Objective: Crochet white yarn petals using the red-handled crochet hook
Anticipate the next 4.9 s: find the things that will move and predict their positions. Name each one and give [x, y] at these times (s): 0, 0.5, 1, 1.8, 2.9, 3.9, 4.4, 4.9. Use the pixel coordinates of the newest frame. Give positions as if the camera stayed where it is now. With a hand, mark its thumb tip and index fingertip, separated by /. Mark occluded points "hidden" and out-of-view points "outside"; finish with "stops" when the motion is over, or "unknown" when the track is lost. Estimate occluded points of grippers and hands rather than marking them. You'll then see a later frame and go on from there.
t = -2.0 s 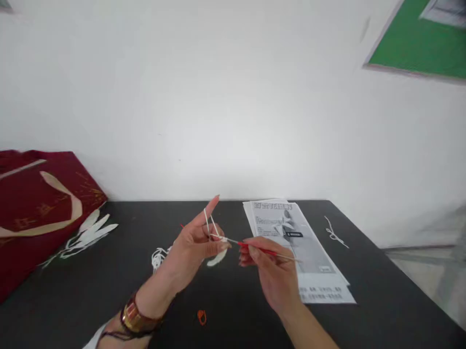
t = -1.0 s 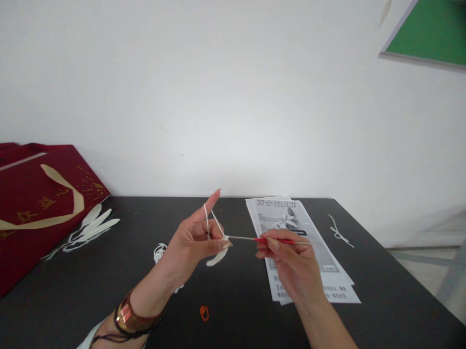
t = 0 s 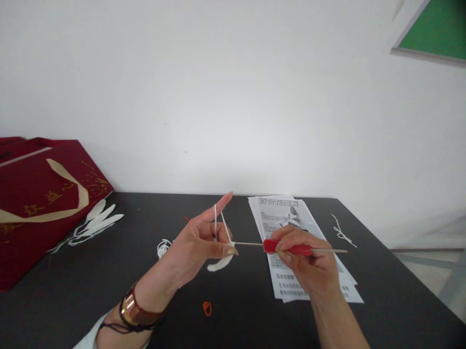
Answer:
red-handled crochet hook: [288, 248] [287, 248] [286, 242] [287, 247] [284, 243] [283, 242] [279, 240] [275, 236]
white crocheted yarn petal: [222, 263] [223, 264] [223, 263] [221, 271] [222, 273] [224, 273] [229, 264] [234, 258]
left hand: [237, 248]/[230, 195] [238, 252]/[231, 196] [237, 253]/[236, 199] [236, 262]/[238, 204] [239, 265]/[239, 206] [238, 260]/[239, 206] [242, 246]/[240, 202] [242, 239]/[218, 190]
right hand: [280, 250]/[281, 249] [282, 250]/[280, 246] [281, 241]/[278, 239] [284, 246]/[283, 243] [282, 243]/[281, 241] [280, 242]/[280, 238] [277, 235]/[277, 238] [274, 228]/[277, 240]

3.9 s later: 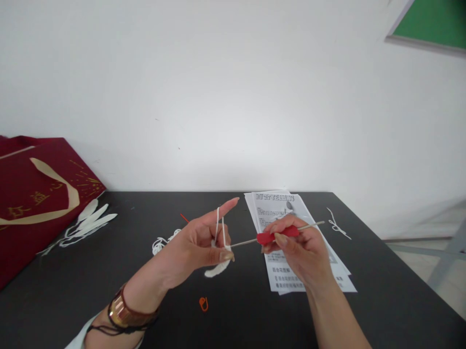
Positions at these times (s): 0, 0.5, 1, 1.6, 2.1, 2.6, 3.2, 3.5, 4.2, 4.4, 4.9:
red-handled crochet hook: [278, 235] [275, 233] [271, 230] [273, 228] [275, 228] [272, 227] [273, 228] [270, 230] [262, 242] [256, 247] [261, 249]
white crocheted yarn petal: [220, 268] [224, 258] [230, 253] [232, 249] [236, 250] [236, 253] [237, 249] [237, 247] [231, 255] [233, 248] [223, 259]
left hand: [234, 254]/[234, 200] [237, 240]/[235, 196] [237, 233]/[213, 186] [239, 233]/[217, 188] [241, 233]/[209, 187] [241, 235]/[211, 188] [238, 233]/[212, 191] [239, 231]/[206, 192] [240, 237]/[211, 187] [238, 230]/[211, 193] [233, 240]/[222, 189]
right hand: [275, 234]/[276, 231] [272, 228]/[272, 231] [270, 221]/[273, 233] [270, 217]/[275, 229] [271, 215]/[278, 229] [272, 215]/[269, 227] [272, 220]/[273, 226] [266, 223]/[262, 222] [257, 241]/[254, 238] [248, 249]/[241, 238] [256, 251]/[252, 247]

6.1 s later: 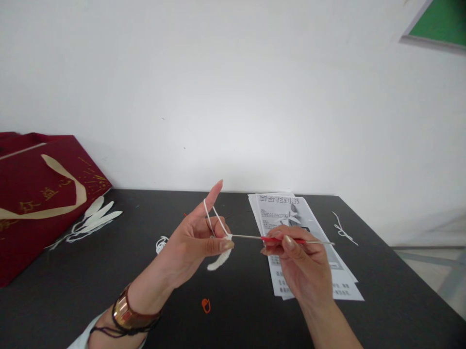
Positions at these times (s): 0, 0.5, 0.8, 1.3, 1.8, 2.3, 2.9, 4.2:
white crocheted yarn petal: [222, 258] [221, 261] [220, 264] [218, 266] [218, 267] stops
left hand: [233, 242]/[219, 184] [235, 245]/[222, 185] [234, 249]/[224, 187] [234, 254]/[228, 189] [234, 255]/[229, 190] [233, 258]/[229, 192] [233, 264]/[230, 194] [232, 258]/[229, 192]
right hand: [284, 237]/[279, 232] [286, 239]/[286, 236] [288, 242]/[288, 239] [287, 239]/[285, 237] [287, 240]/[286, 238] stops

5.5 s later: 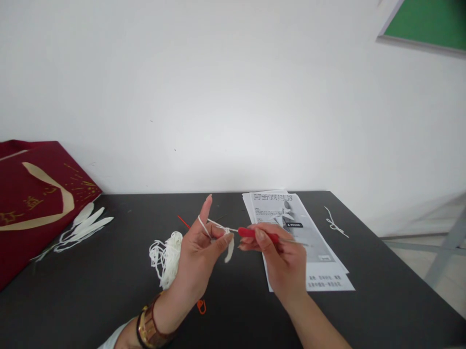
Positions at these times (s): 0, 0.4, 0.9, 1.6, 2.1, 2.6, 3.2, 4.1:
red-handled crochet hook: [258, 235] [254, 244] [272, 232] [279, 241] [280, 245] [284, 244] [283, 242] [250, 233]
white crocheted yarn petal: [231, 247] [223, 255] [218, 255] [208, 270] [204, 277] [213, 274] [211, 277] [231, 256]
left hand: [230, 231]/[207, 197] [230, 240]/[227, 204] [224, 238]/[215, 192] [219, 255]/[225, 199] [215, 263]/[233, 208] [226, 260]/[224, 196] [226, 264]/[229, 204] [236, 241]/[226, 202]
right hand: [256, 233]/[250, 228] [250, 247]/[245, 238] [279, 229]/[269, 229] [287, 237]/[277, 239] [288, 243]/[276, 243] [290, 244]/[281, 243] [291, 237]/[282, 239] [250, 227]/[245, 228]

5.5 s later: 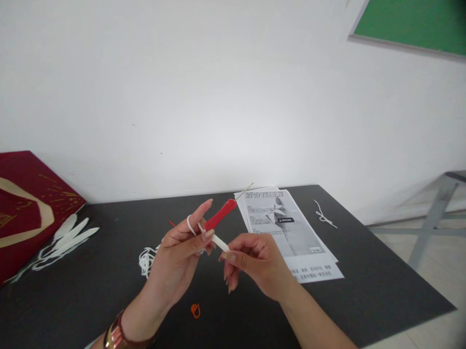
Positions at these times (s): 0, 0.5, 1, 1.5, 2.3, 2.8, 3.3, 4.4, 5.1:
red-handled crochet hook: [220, 215] [217, 214] [218, 215] [219, 217] [223, 219] [225, 221] [226, 222] [230, 224] [232, 224]
white crocheted yarn petal: [221, 243] [220, 244] [221, 246] [221, 248] [224, 249] stops
left hand: [212, 229]/[209, 202] [210, 230]/[204, 202] [210, 234]/[203, 205] [211, 234]/[205, 205] [213, 236]/[209, 208] [215, 239]/[210, 209] [217, 237]/[213, 209] [214, 234]/[219, 211] [215, 238]/[217, 210]
right hand: [224, 254]/[225, 262] [224, 263]/[223, 258] [225, 260]/[217, 257] [227, 256]/[219, 256] [226, 253]/[224, 258] [225, 253]/[224, 256] [225, 251]/[224, 252] [223, 254]/[224, 256] [226, 253]/[228, 256]

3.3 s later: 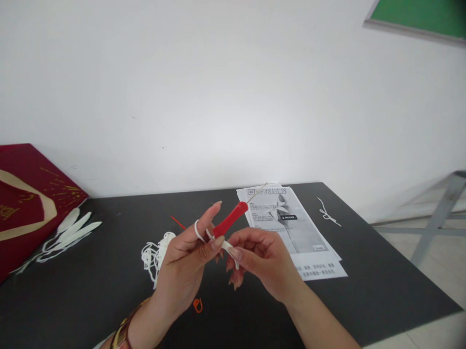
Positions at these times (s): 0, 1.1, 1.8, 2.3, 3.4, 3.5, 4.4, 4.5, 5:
red-handled crochet hook: [230, 220] [234, 221] [236, 222] [237, 224] [239, 227] [239, 227] [242, 230] stops
left hand: [220, 235]/[216, 206] [218, 232]/[222, 208] [218, 236]/[221, 207] [219, 237]/[223, 208] stops
right hand: [229, 250]/[227, 251] [227, 253]/[228, 254] [230, 252]/[232, 255] [231, 258]/[231, 258] [230, 257]/[233, 260] [229, 256]/[234, 259] [229, 254]/[233, 260] stops

